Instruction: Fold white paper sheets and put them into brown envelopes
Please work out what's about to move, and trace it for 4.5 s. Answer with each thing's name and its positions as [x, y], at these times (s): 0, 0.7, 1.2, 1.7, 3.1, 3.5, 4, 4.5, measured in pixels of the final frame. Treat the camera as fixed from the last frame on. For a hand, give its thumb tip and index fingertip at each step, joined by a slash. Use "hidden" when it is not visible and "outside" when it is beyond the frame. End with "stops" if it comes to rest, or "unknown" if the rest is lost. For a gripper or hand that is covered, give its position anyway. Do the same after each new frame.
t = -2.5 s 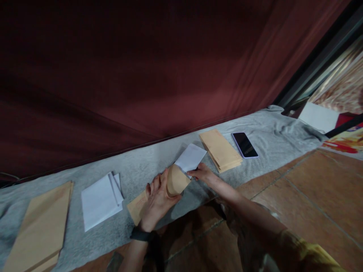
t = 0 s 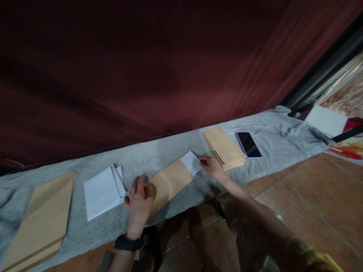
left hand: [149, 185]/[143, 177] [152, 183]/[146, 174] [153, 182]/[148, 172] [154, 180]/[149, 170] [191, 185]/[191, 174] [189, 184]/[190, 174] [191, 186]/[193, 176] [191, 187]/[193, 176]
right hand: [201, 164]/[197, 162] [199, 165]/[194, 164] [195, 168]/[190, 168] [193, 169]/[188, 169] [193, 165]/[191, 170] [191, 169]/[188, 170] [191, 167]/[187, 170] [187, 160]/[183, 156]

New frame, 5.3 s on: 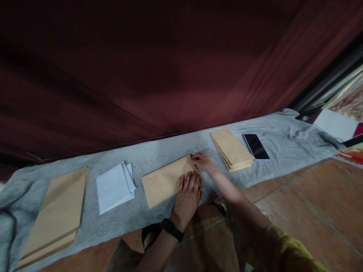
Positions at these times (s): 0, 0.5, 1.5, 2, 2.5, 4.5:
brown envelope: [169, 181] [168, 172] [179, 161] [184, 151] [216, 138] [230, 149]
left hand: [199, 188]/[200, 176] [199, 187]/[202, 175] [189, 182]/[187, 176] [195, 174]/[193, 168] [222, 160]/[214, 155] [123, 193]/[113, 196]
right hand: [192, 161]/[191, 164] [192, 157]/[194, 159] [198, 170]/[196, 160] [205, 167]/[204, 168] [236, 150]/[232, 148] [152, 189]/[144, 190]

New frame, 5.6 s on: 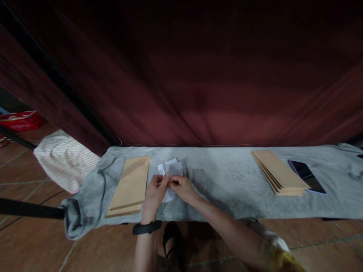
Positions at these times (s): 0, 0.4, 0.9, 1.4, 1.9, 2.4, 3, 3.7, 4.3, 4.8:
white paper sheet: [167, 180] [183, 193] [203, 176] [217, 175] [217, 180] [217, 182] [221, 181] [230, 180] [232, 179] [223, 184]
left hand: [169, 174]/[166, 179] [179, 172]/[172, 167] [192, 171]/[190, 170] [195, 173]/[194, 174] [185, 177]/[182, 180] [186, 179]/[183, 180] [190, 181]/[190, 175] [194, 174]/[192, 177] [198, 176]/[196, 174] [190, 172]/[185, 168]
right hand: [169, 185]/[168, 188] [181, 194]/[184, 197] [202, 185]/[202, 189] [209, 187]/[205, 181] [223, 176]/[218, 164] [209, 209]/[204, 185] [215, 205]/[207, 183] [217, 192]/[210, 175] [224, 171]/[218, 159] [208, 189]/[205, 174]

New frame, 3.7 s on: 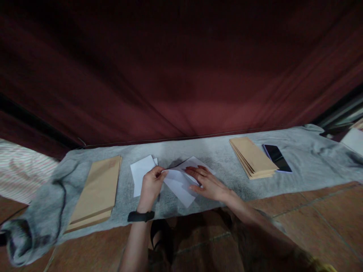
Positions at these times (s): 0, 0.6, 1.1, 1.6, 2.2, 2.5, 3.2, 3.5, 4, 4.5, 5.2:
white paper sheet: [186, 180] [189, 178] [188, 181] [194, 184] stops
white paper sheet: [142, 172] [142, 172] [142, 172] [145, 174] [173, 160] [185, 166] [178, 164] [182, 157] [176, 164] [190, 158] [186, 172]
left hand: [167, 172]/[166, 175] [174, 172]/[172, 171] [164, 170]/[160, 165] [147, 177]/[131, 179] [161, 166]/[159, 170] [174, 175]/[179, 175] [180, 167]/[173, 162] [174, 164]/[175, 165] [175, 167]/[173, 166] [172, 168]/[169, 166] [169, 163]/[170, 165]
right hand: [191, 187]/[185, 171] [199, 164]/[191, 153] [186, 184]/[183, 169] [185, 184]/[183, 169] [188, 171]/[184, 165] [197, 161]/[195, 158] [193, 170]/[189, 167] [189, 173]/[187, 173] [185, 178]/[184, 174] [192, 168]/[196, 171] [193, 171]/[195, 172]

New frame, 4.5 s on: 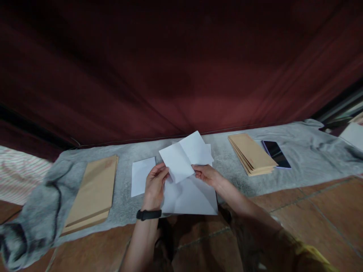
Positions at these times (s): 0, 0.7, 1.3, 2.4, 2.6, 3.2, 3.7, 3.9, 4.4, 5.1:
white paper sheet: [187, 157] [181, 173] [178, 176] [178, 175] [179, 173] [177, 172] [179, 173] [182, 158] [181, 171] [187, 179]
left hand: [169, 167]/[166, 165] [166, 163]/[167, 164] [163, 162]/[166, 164] [167, 165]/[166, 166] [170, 168]/[168, 165] [181, 171]/[177, 163] [179, 175]/[175, 166] [179, 182]/[175, 174] [193, 195]/[190, 188] [163, 195]/[158, 207]
right hand: [190, 167]/[194, 170] [191, 170]/[193, 171] [190, 172]/[191, 173] [189, 171]/[191, 172] [190, 169]/[193, 169] [184, 171]/[187, 153] [202, 158]/[200, 160] [209, 144]/[207, 145] [193, 147]/[188, 137] [186, 179]/[183, 166]

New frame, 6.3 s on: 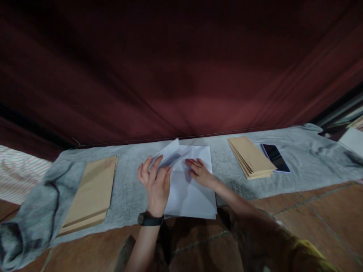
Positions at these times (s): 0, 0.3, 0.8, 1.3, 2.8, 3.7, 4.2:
white paper sheet: [169, 155] [187, 163] [188, 165] [189, 164] stops
left hand: [170, 170]/[170, 171] [180, 177]/[184, 178] [179, 184]/[183, 186] [176, 175]/[180, 173] [179, 181]/[181, 176] [181, 182]/[186, 180] [187, 183]/[189, 180]
right hand: [188, 173]/[184, 165] [200, 157]/[197, 155] [195, 159]/[198, 161] [200, 154]/[200, 156] [198, 155]/[198, 159] stops

